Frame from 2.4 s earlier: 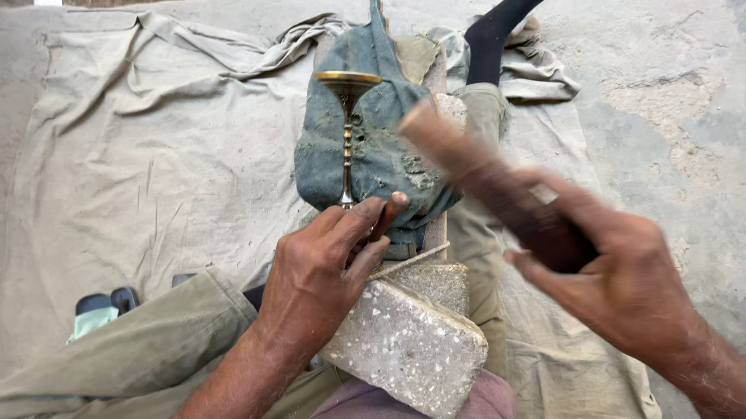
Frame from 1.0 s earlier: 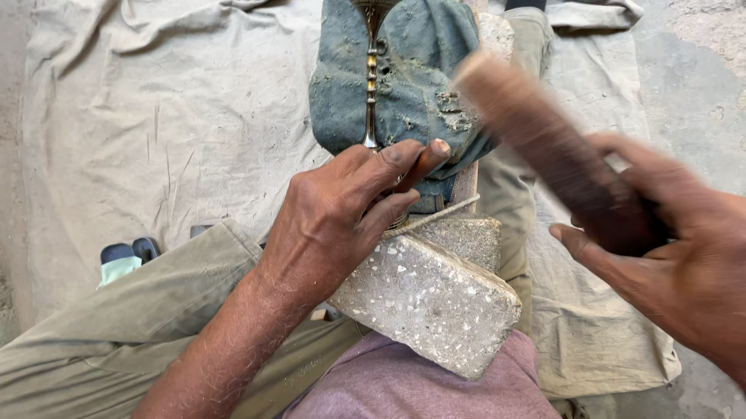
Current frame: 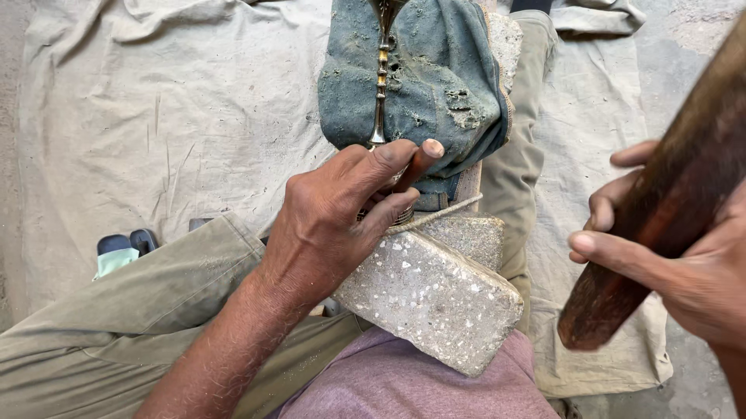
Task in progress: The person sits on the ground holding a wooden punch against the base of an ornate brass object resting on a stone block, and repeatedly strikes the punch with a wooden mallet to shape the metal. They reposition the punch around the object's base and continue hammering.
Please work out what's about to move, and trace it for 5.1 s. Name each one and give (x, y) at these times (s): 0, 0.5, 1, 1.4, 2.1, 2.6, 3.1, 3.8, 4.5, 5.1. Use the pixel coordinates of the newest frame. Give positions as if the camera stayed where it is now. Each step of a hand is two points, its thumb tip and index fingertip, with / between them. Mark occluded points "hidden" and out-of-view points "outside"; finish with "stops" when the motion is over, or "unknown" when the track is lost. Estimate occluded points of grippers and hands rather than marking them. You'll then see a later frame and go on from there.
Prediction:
dark wooden mallet stick: (667, 198) (521, 153) (494, 155) (670, 144) (573, 214) (575, 178) (586, 158) (542, 158) (585, 187) (566, 137)
wooden-handled punch: (416, 168) (415, 166) (411, 173) (412, 168) (410, 181) (398, 171) (399, 172) (398, 166) (365, 141) (401, 156)
left hand: (415, 197)/(417, 140) (410, 198)/(414, 142) (402, 201)/(409, 142) (396, 207)/(409, 144) (388, 214)/(411, 155) (385, 210)/(403, 147) (383, 206)/(400, 144) (383, 202)/(397, 140) (370, 186)/(372, 110) (385, 197)/(399, 132)
right hand: (584, 233)/(620, 164) (546, 256)/(574, 210) (535, 231)/(558, 198) (559, 252)/(584, 214) (574, 292)/(596, 254) (557, 277)/(597, 250) (556, 267)/(588, 233) (534, 259)/(566, 216) (531, 246)/(552, 211) (597, 204)/(598, 156)

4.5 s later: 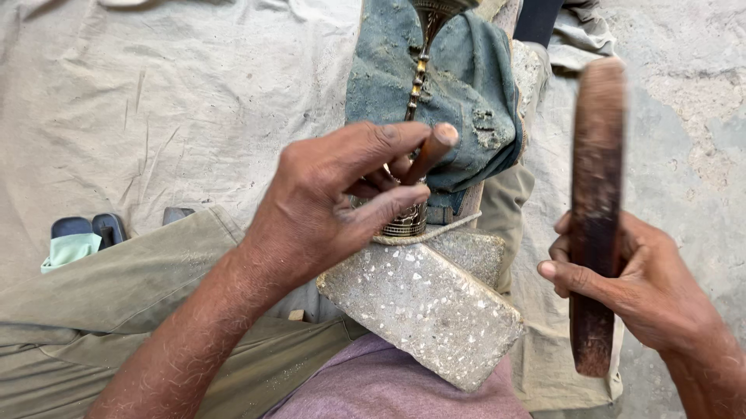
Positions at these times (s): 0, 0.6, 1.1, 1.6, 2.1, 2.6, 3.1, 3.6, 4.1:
dark wooden mallet stick: (597, 215) (590, 169) (600, 163) (657, 142) (605, 166) (692, 200) (583, 180) (710, 140) (599, 164)
wooden-handled punch: (427, 157) (450, 173) (451, 171) (451, 173) (454, 176) (458, 175) (457, 175) (457, 168) (456, 165)
left hand: (423, 202)/(441, 128) (427, 211)/(452, 150) (432, 210)/(453, 148) (434, 211)/(458, 146) (434, 214)/(461, 151) (436, 214)/(463, 148) (435, 214)/(459, 151) (439, 210)/(471, 148) (435, 204)/(459, 141)
right hand: (544, 267)/(561, 234) (613, 234)/(621, 190) (610, 241)/(625, 204) (607, 236)/(626, 198) (601, 233)/(625, 199) (607, 214)/(635, 195) (614, 227)/(622, 204) (607, 217)/(617, 205) (617, 221)/(630, 197)

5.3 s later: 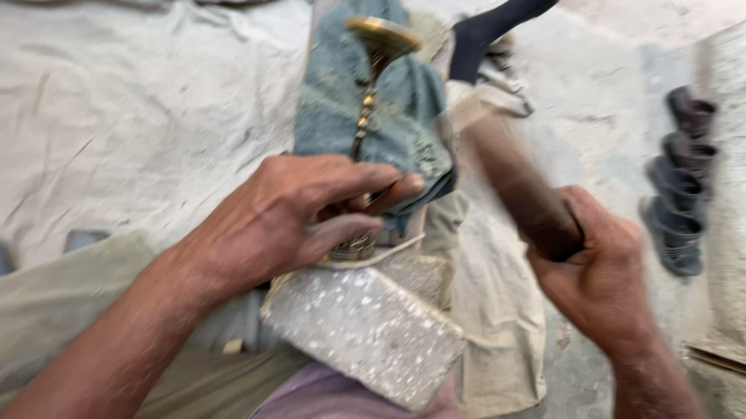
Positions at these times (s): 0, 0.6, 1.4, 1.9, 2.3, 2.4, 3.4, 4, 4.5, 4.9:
dark wooden mallet stick: (519, 184) (555, 173) (605, 167) (603, 189) (583, 150) (530, 185) (595, 195) (590, 207) (549, 151) (549, 153)
wooden-handled punch: (393, 194) (393, 195) (394, 192) (393, 191) (388, 189) (389, 186) (384, 178) stops
left hand: (377, 233)/(400, 177) (373, 235)/(395, 170) (370, 232)/(394, 170) (373, 233)/(396, 166) (369, 229)/(391, 166) (370, 228)/(391, 161) (370, 218)/(392, 152) stops
right hand: (526, 238)/(532, 211) (530, 239)/(541, 222) (530, 226)/(543, 198) (536, 223)/(549, 198) (526, 224)/(541, 192) (537, 235)/(540, 209) (534, 222)/(555, 194) (528, 221)/(550, 190) (528, 230)/(540, 199) (545, 226)/(558, 202)

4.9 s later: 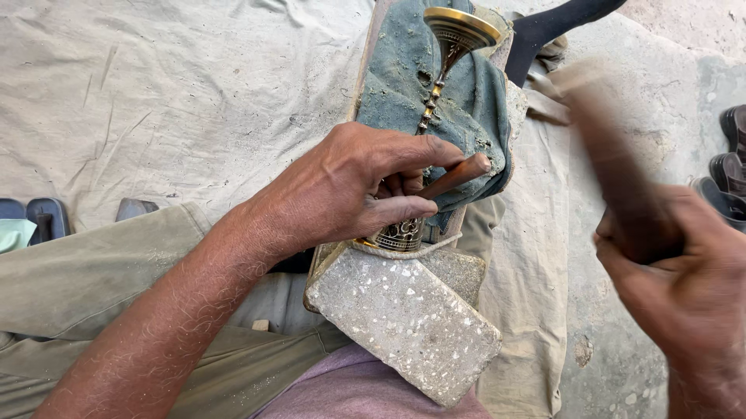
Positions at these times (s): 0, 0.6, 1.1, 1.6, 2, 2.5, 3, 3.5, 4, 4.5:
dark wooden mallet stick: (618, 165) outside (687, 388) outside (611, 401) (575, 351) (589, 276) (628, 198) (598, 218) (586, 222)
wooden-handled punch: (453, 178) (431, 203) (382, 259) (382, 266) (387, 257) (352, 170) (432, 158) (441, 167) (448, 179) (447, 172)
left hand: (430, 215)/(464, 156) (427, 229)/(453, 190) (361, 263)/(380, 236) (356, 254)/(388, 234) (354, 263)/(385, 240) (366, 206)/(363, 170) (422, 194)/(445, 132) (422, 203)/(441, 147) (425, 209)/(450, 156) (427, 203)/(450, 152)
right hand: (604, 240)/(624, 216) (583, 287)/(639, 259) (594, 364)/(554, 346) (607, 373)/(580, 370) (516, 345)/(555, 360) (504, 310)/(546, 312) (553, 277)/(594, 233) (566, 293)/(576, 268) (571, 286)/(581, 229) (580, 285)/(592, 237)

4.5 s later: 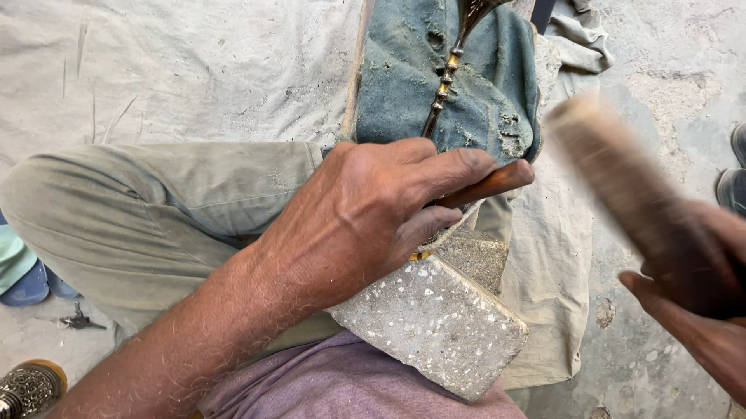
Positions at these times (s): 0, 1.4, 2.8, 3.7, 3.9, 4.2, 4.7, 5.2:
dark wooden mallet stick: (641, 209) (621, 271) (619, 168) (599, 190) (607, 213) (694, 173) (712, 270) (704, 219)
wooden-handled punch: (487, 185) (446, 188) (454, 205) (459, 221) (462, 221) (466, 224) (422, 193) (489, 151)
left hand: (462, 221)/(493, 160) (444, 226)/(461, 160) (457, 241)/(453, 177) (451, 251)/(464, 194) (450, 252)/(473, 197) (450, 256)/(482, 204) (446, 230)/(448, 173) (480, 206)/(496, 132)
right hand: (629, 281)/(647, 227) (593, 272)/(598, 236) (644, 259)/(660, 250) (618, 252)/(637, 268) (639, 273)/(658, 276) (630, 281)/(654, 263) (613, 278)/(657, 232) (629, 276)/(660, 198)

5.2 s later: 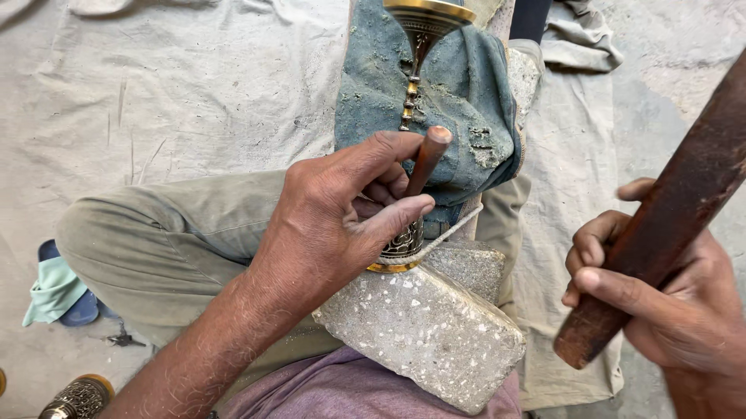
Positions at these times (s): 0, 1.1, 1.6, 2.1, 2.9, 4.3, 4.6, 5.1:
dark wooden mallet stick: (664, 215) (693, 117) (718, 121) (703, 137) (606, 130) (714, 169) (607, 207) (689, 204)
wooden-handled punch: (424, 164) (426, 169) (430, 172) (431, 172) (436, 178) (445, 186) (446, 196) (409, 164)
left hand: (424, 216)/(426, 146) (435, 206)/(418, 148) (438, 211)/(425, 146) (438, 212)/(429, 147) (437, 219)/(441, 147) (426, 227)/(453, 159) (424, 227)/(454, 163) (413, 217)/(419, 140)
right hand: (595, 278)/(623, 196) (626, 193)/(632, 162) (636, 205)/(653, 222) (645, 231)/(655, 160) (622, 243)/(636, 189) (602, 275)/(627, 226) (604, 298)/(642, 248) (583, 290)/(612, 259)

